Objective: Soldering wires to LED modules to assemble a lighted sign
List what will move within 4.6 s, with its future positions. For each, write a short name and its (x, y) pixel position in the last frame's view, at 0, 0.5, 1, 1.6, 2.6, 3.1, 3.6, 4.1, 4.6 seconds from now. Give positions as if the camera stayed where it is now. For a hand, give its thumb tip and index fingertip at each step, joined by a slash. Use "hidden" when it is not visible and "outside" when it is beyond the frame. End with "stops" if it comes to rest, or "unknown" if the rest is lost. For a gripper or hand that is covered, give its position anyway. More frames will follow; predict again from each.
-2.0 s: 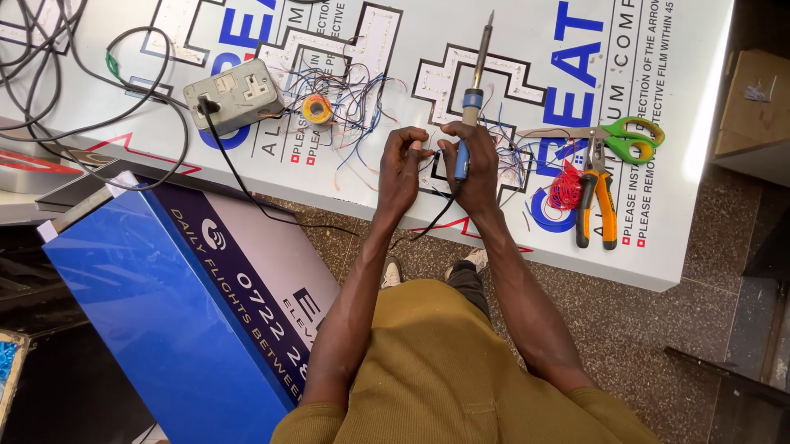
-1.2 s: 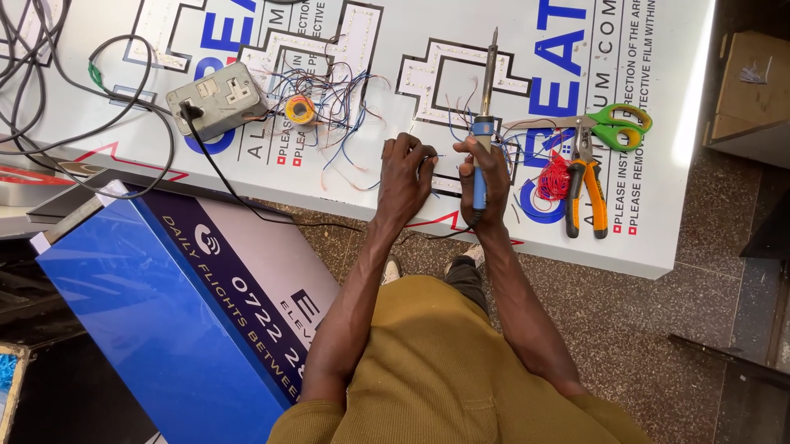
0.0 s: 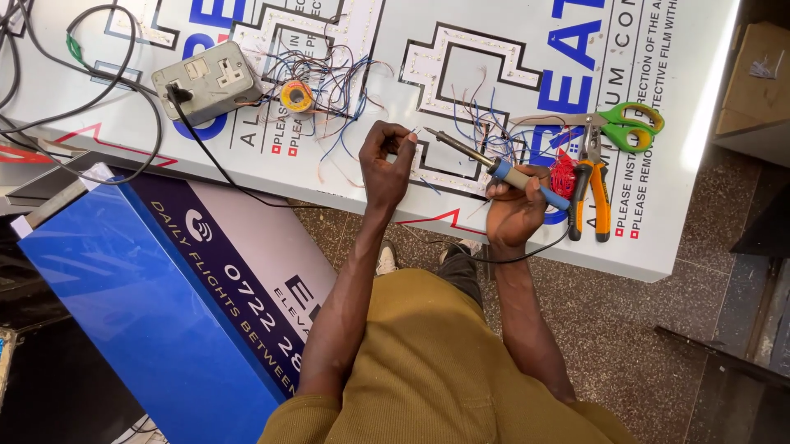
blue-handled soldering iron: (501, 169) (497, 170) (499, 169) (497, 170) (503, 165) (505, 165) (504, 162) (538, 155) (538, 153)
short thin wire: (413, 132) (415, 135) (416, 135) (414, 138) (400, 113) (387, 92) hidden hidden hidden
left hand: (412, 133)/(408, 135) (414, 136)/(411, 137) (415, 138)/(413, 139) (415, 143)/(414, 142) (397, 113)/(397, 113) (381, 97)/(384, 98) (371, 104)/(366, 90) (453, 140)/(472, 135) (485, 147)/(494, 142)
right hand: (539, 180)/(522, 169) (534, 179)/(519, 169) (537, 178)/(520, 169) (534, 180)/(518, 170) (541, 174)/(525, 164) (537, 175)/(523, 169) (534, 177)/(522, 166) (535, 191)/(546, 168) (534, 186)/(545, 164)

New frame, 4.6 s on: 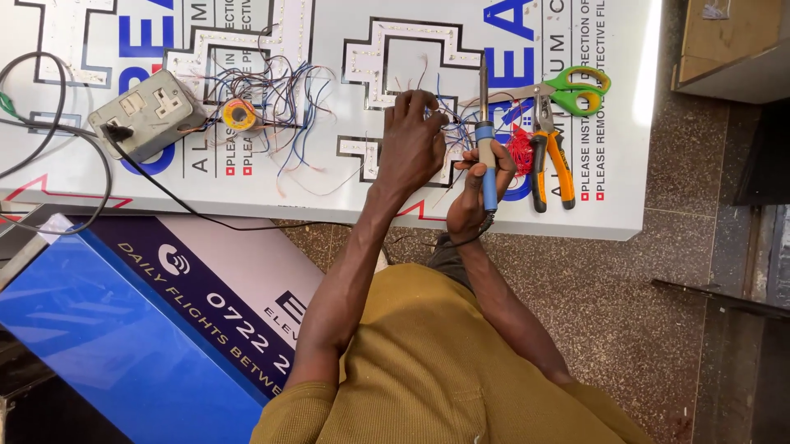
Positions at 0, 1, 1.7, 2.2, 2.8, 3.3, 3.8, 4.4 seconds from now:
blue-handled soldering iron: (484, 133) (468, 138) (449, 158) (447, 161) (447, 159) (444, 159) (446, 158) (449, 155)
short thin wire: (441, 113) (324, 119) (352, 139) (354, 139) (353, 139) (353, 139) (354, 139) (230, 100)
left hand: (436, 135)/(443, 129) (314, 122)/(320, 119) (344, 141)/(348, 142) (347, 142)/(351, 141) (348, 142)/(352, 141) (347, 144)/(351, 143) (346, 144)/(350, 144) (237, 121)/(234, 111)
right hand: (485, 167)/(494, 143) (501, 160)/(486, 138) (489, 163)/(467, 153) stops

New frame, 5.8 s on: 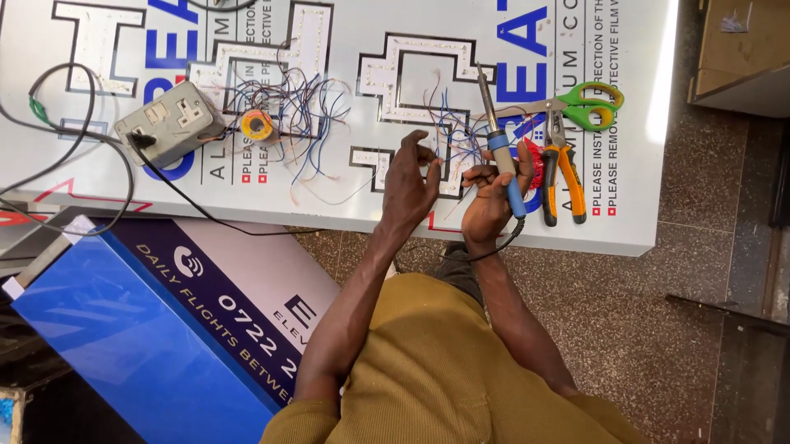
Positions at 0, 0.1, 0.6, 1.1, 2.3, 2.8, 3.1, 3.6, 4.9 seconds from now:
blue-handled soldering iron: (497, 142) (497, 142) (472, 147) (461, 169) (480, 159) (470, 155) (465, 162) (444, 163) (448, 179)
short thin wire: hidden hidden (427, 177) (421, 187) (372, 161) (417, 187) (430, 196) (361, 151) (365, 153)
left hand: (437, 161)/(427, 135) (438, 156)/(426, 130) (419, 175)/(413, 154) (407, 182)/(405, 172) (361, 161)/(350, 156) (404, 197)/(400, 190) (430, 196)/(435, 190) (359, 152)/(360, 151) (360, 155)/(367, 152)
right hand: (512, 173)/(527, 147) (509, 175)/(523, 147) (449, 177)/(447, 164) (433, 196)/(438, 195) (451, 182)/(458, 190) (439, 185)/(459, 185) (436, 193)/(455, 194) (473, 200)/(460, 159) (482, 181)/(465, 178)

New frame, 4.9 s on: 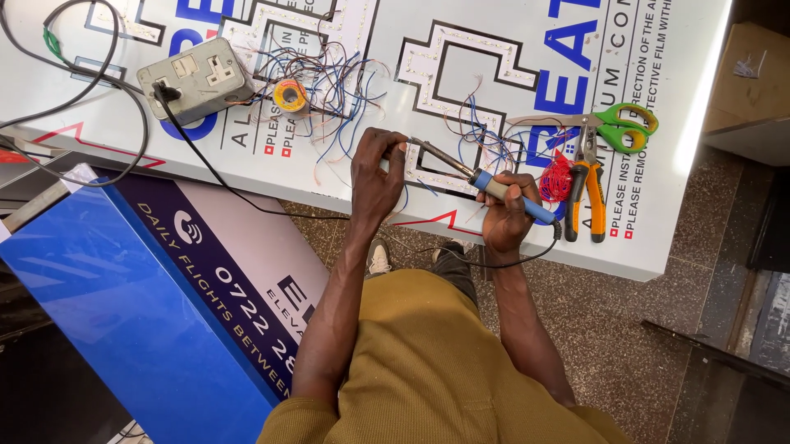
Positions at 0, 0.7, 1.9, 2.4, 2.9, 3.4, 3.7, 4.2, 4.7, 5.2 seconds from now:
blue-handled soldering iron: (481, 180) (478, 182) (488, 177) (488, 177) (514, 162) (544, 154) (542, 155) (556, 164) (544, 157) (559, 167)
short thin wire: (405, 142) (404, 144) (366, 88) hidden hidden hidden hidden hidden hidden hidden
left hand: (399, 143)/(407, 141) (399, 147)/(407, 143) (359, 93)/(367, 85) (361, 105)/(364, 98) (476, 196)/(483, 169) (492, 140)/(503, 137) (490, 134)/(498, 133) (500, 144)/(505, 111) (485, 140)/(488, 117) (532, 134)/(531, 118)
right hand: (517, 187)/(498, 181) (511, 187)/(494, 181) (521, 186)/(503, 179) (524, 183)/(502, 175) (545, 190)/(530, 164) (551, 191)/(551, 162) (548, 189)/(552, 161) (529, 192)/(543, 169) (522, 186)/(533, 164) (528, 195)/(547, 173)

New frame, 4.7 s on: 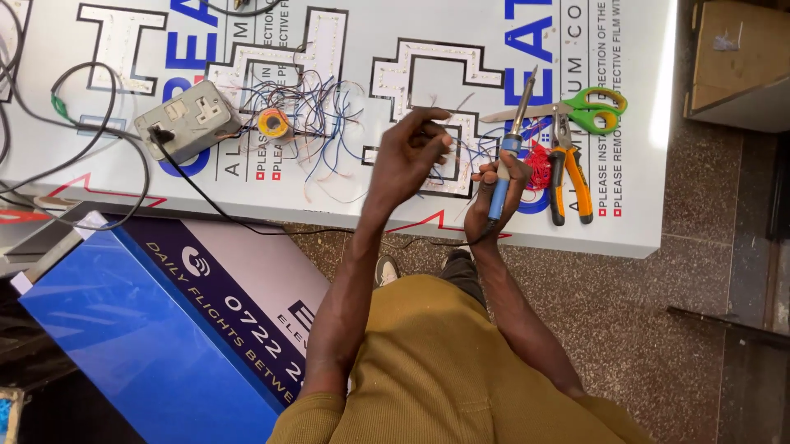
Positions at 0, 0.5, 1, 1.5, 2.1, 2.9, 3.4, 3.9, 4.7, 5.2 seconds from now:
blue-handled soldering iron: (510, 146) (525, 153) (518, 152) (469, 161) (468, 173) (457, 177) (454, 178) (456, 178) (460, 173) (465, 172)
short thin wire: hidden (488, 125) (369, 79) (405, 167) (379, 160) (371, 157) (373, 156) (373, 156) (340, 108) (352, 115)
left hand: (451, 137)/(450, 115) (491, 125)/(489, 111) (380, 87)/(378, 92) (401, 173)/(402, 169) (371, 165)/(375, 161) (363, 163)/(369, 156) (364, 161)/(371, 156) (364, 162)/(370, 157) (334, 112)/(335, 111) (348, 120)/(345, 112)
right hand: (492, 176)/(502, 153) (500, 183)/(516, 160) (496, 181)/(506, 162) (490, 183)/(488, 163) (508, 180)/(489, 172) (493, 182)/(477, 176) (490, 182)/(474, 176) (492, 181)/(475, 176) (494, 179)/(480, 173) (500, 178)/(485, 170)

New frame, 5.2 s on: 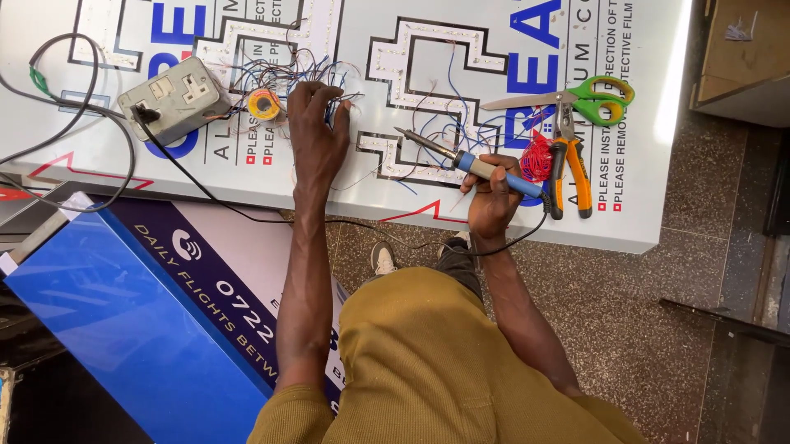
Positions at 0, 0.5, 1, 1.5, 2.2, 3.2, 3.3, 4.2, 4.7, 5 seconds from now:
blue-handled soldering iron: (464, 162) (555, 155) (659, 185) (552, 155) (522, 139) (504, 142) (488, 146) (458, 168) stops
short thin wire: hidden hidden hidden hidden (440, 133) (374, 124) (369, 134) (376, 141) stops
left hand: (343, 104)/(341, 95) (372, 125)/(375, 126) (439, 138)/(441, 135) (409, 149)/(418, 142) (437, 134)/(441, 133) (366, 130)/(372, 121) (360, 136)/(366, 131) (370, 139)/(371, 145) stops
right hand: (500, 169)/(485, 161) (588, 181)/(576, 161) (655, 210)/(665, 204) (528, 184)/(547, 167) (507, 171)/(518, 152) (489, 181)/(508, 153) (495, 184)/(505, 158) (495, 173)/(479, 165) stops

